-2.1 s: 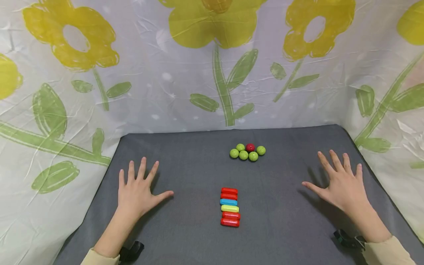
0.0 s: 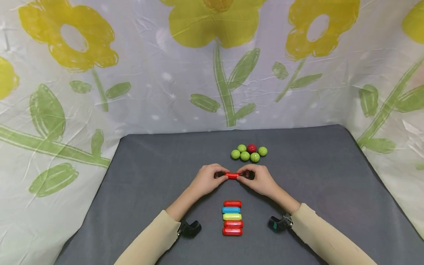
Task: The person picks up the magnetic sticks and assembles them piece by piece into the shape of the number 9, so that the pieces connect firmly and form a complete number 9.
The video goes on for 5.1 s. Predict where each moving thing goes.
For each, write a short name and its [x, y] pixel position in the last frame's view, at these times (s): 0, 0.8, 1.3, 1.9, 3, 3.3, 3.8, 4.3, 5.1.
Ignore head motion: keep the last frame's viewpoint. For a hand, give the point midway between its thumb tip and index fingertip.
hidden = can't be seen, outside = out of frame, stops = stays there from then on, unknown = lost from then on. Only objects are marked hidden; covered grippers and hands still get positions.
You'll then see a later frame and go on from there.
green magnetic ball: [263, 151] [263, 151] [262, 152] [244, 173] [245, 173] [245, 173] [245, 172] [245, 170] [245, 169]
green magnetic ball: [235, 155] [235, 155] [235, 155] [235, 155] [235, 155] [236, 155] [223, 158] [219, 168] [221, 169]
left hand: [224, 175] [225, 172] [225, 172] [224, 173] [227, 152] [232, 153] [219, 156] [216, 167] [215, 162]
right hand: [232, 175] [262, 148] [256, 151] [238, 172] [238, 173] [237, 173] [238, 172] stops

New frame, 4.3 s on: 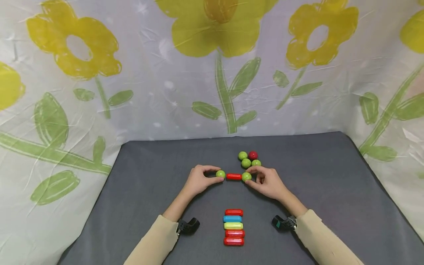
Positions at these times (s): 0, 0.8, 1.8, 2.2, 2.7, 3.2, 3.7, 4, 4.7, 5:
red magnetic stick: [234, 212] [234, 212] [234, 210] [223, 191] [216, 184] [221, 187] stops
left hand: [218, 173] [216, 169] [225, 208] [216, 192] [210, 188] [216, 190] [219, 180] stops
right hand: [240, 177] [241, 176] [240, 176] [240, 176] [240, 176] [240, 176] [240, 175] [239, 175] [251, 161] [250, 163]

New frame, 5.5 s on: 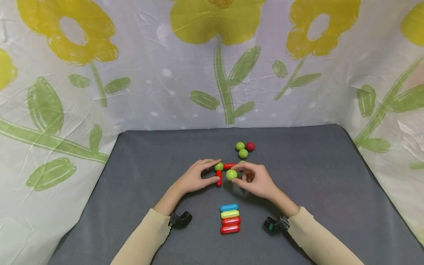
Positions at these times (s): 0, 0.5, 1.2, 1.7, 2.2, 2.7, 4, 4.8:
blue magnetic stick: [229, 208] [229, 208] [229, 208] [229, 208] [229, 208] [229, 207] [232, 189] [233, 189]
green magnetic ball: [231, 174] [223, 192] [220, 189] stops
left hand: [216, 169] [215, 168] [216, 175] [215, 174] [215, 173] [215, 174] [216, 165] [233, 163]
right hand: [228, 174] [218, 192] [216, 190] [226, 198] [227, 205] [227, 206] [231, 188] [231, 188]

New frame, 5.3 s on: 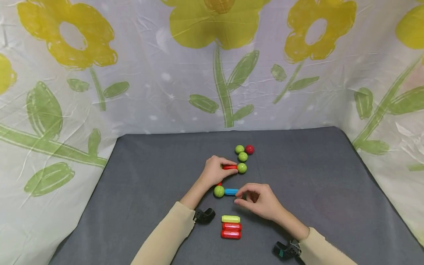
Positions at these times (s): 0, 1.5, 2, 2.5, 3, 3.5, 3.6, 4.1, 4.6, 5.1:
yellow magnetic stick: [231, 219] [247, 176] [244, 178] stops
red magnetic ball: [249, 149] [249, 149] [249, 149] [249, 149] [250, 150] [253, 149] [254, 153] [250, 191] [247, 192] [246, 192]
left hand: [232, 167] [232, 167] [232, 167] [232, 167] [232, 167] [233, 167] [232, 167] [232, 167] [233, 166] [235, 193]
right hand: [230, 198] [244, 177] [239, 180] [247, 161] [245, 149] [248, 150] [249, 154] [245, 191] [242, 191] [241, 192]

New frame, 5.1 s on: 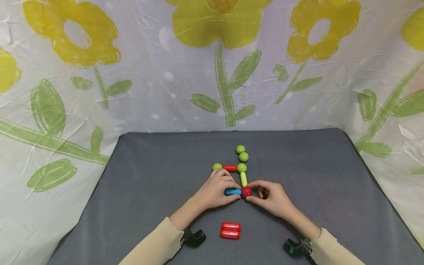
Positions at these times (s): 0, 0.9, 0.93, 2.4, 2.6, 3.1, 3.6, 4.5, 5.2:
red magnetic stick: [231, 226] [231, 226] [231, 226] [231, 226] [231, 226] [231, 226] [231, 226] [233, 222] [259, 196]
left hand: [235, 193] [228, 165] [226, 165] [215, 178] stops
right hand: [241, 192] [242, 191] [242, 191] [240, 180] [240, 178] [241, 178] [242, 176] [230, 222] [255, 198]

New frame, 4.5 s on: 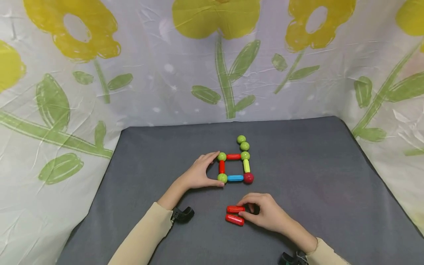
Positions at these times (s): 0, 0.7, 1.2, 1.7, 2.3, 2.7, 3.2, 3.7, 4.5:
red magnetic stick: [236, 209] [261, 184] [251, 191] stops
green magnetic ball: [244, 146] [244, 146] [244, 146] [244, 146] [244, 146] [244, 146] [247, 144] [254, 207] [254, 205]
right hand: [233, 208] [257, 185] [245, 193] [247, 186] [245, 152] [240, 145] [242, 144] [249, 204] [248, 205]

